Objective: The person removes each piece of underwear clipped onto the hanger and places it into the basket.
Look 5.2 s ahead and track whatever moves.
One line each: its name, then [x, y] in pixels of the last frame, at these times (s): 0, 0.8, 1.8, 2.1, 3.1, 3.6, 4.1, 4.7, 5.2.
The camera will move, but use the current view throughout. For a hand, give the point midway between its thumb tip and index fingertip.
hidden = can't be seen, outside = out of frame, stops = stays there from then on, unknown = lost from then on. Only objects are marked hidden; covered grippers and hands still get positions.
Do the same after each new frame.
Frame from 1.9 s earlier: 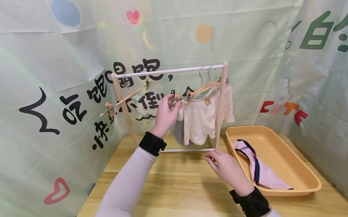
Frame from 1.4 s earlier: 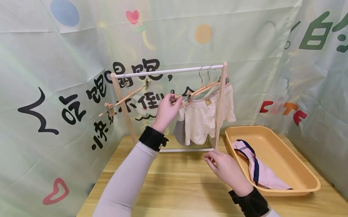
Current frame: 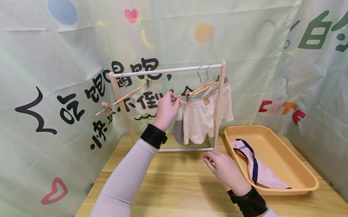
wooden clip hanger: [198, 89] [195, 88] [183, 86] [180, 86] [174, 97] [171, 105] [166, 112] [162, 121] [156, 124]
gray underwear with cream waistband: [178, 130] [176, 125] [174, 122] [173, 121] [172, 129] [170, 136] [167, 143] [164, 148] [160, 150]
left hand: [182, 97] [177, 97] [165, 97] [162, 99] [155, 111] [152, 119] [147, 127] [141, 138] [134, 143]

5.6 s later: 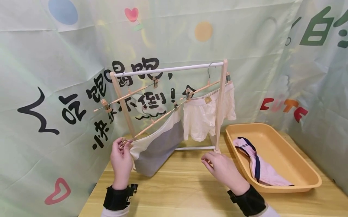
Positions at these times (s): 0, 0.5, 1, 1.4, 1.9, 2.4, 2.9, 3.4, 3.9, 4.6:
wooden clip hanger: [153, 124] [152, 123] [151, 123] [150, 122] [157, 126] [170, 132] [180, 136] [186, 140] [189, 146] [187, 147]
gray underwear with cream waistband: [159, 147] [159, 148] [160, 151] [157, 148] [162, 153] [171, 156] [179, 162] [184, 167] [186, 173] [184, 173]
left hand: [129, 141] [124, 141] [121, 141] [118, 141] [124, 142] [138, 144] [149, 145] [156, 147] [160, 148] [159, 148]
right hand: [205, 162] [205, 162] [205, 162] [205, 162] [205, 161] [206, 159] [207, 159] [209, 158] [214, 152] [220, 143]

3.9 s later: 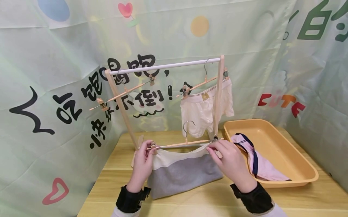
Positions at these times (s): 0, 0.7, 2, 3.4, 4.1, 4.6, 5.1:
wooden clip hanger: [186, 143] [185, 144] [184, 146] [184, 150] stops
gray underwear with cream waistband: [184, 171] [182, 170] [183, 172] [190, 175] stops
left hand: [157, 147] [156, 146] [155, 147] [160, 151] [177, 157] [185, 154] [188, 155]
right hand: [211, 149] [218, 140] [217, 144] [216, 146] [215, 148] [214, 149] [212, 149]

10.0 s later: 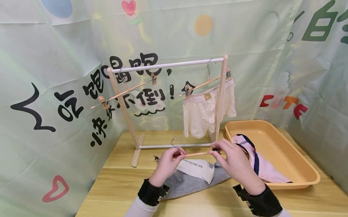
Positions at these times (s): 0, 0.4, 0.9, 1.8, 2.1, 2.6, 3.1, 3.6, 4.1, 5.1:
wooden clip hanger: [183, 156] [183, 156] [183, 156] [185, 157] [186, 158] [189, 160] [192, 161] stops
left hand: [189, 156] [189, 156] [189, 156] [190, 156] [190, 157] [193, 160] stops
right hand: [214, 151] [213, 150] [213, 149] [212, 148] [205, 154] [196, 161] [196, 163] [196, 163] stops

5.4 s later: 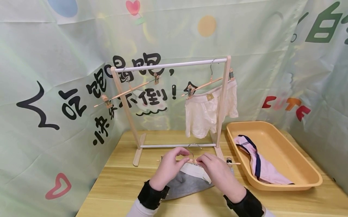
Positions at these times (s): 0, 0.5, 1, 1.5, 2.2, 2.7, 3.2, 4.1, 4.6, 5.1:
wooden clip hanger: [195, 162] [195, 160] [199, 157] [201, 155] stops
left hand: [192, 157] [179, 148] [176, 148] [174, 149] [173, 148] stops
right hand: [201, 164] [202, 162] [205, 159] [207, 156] stops

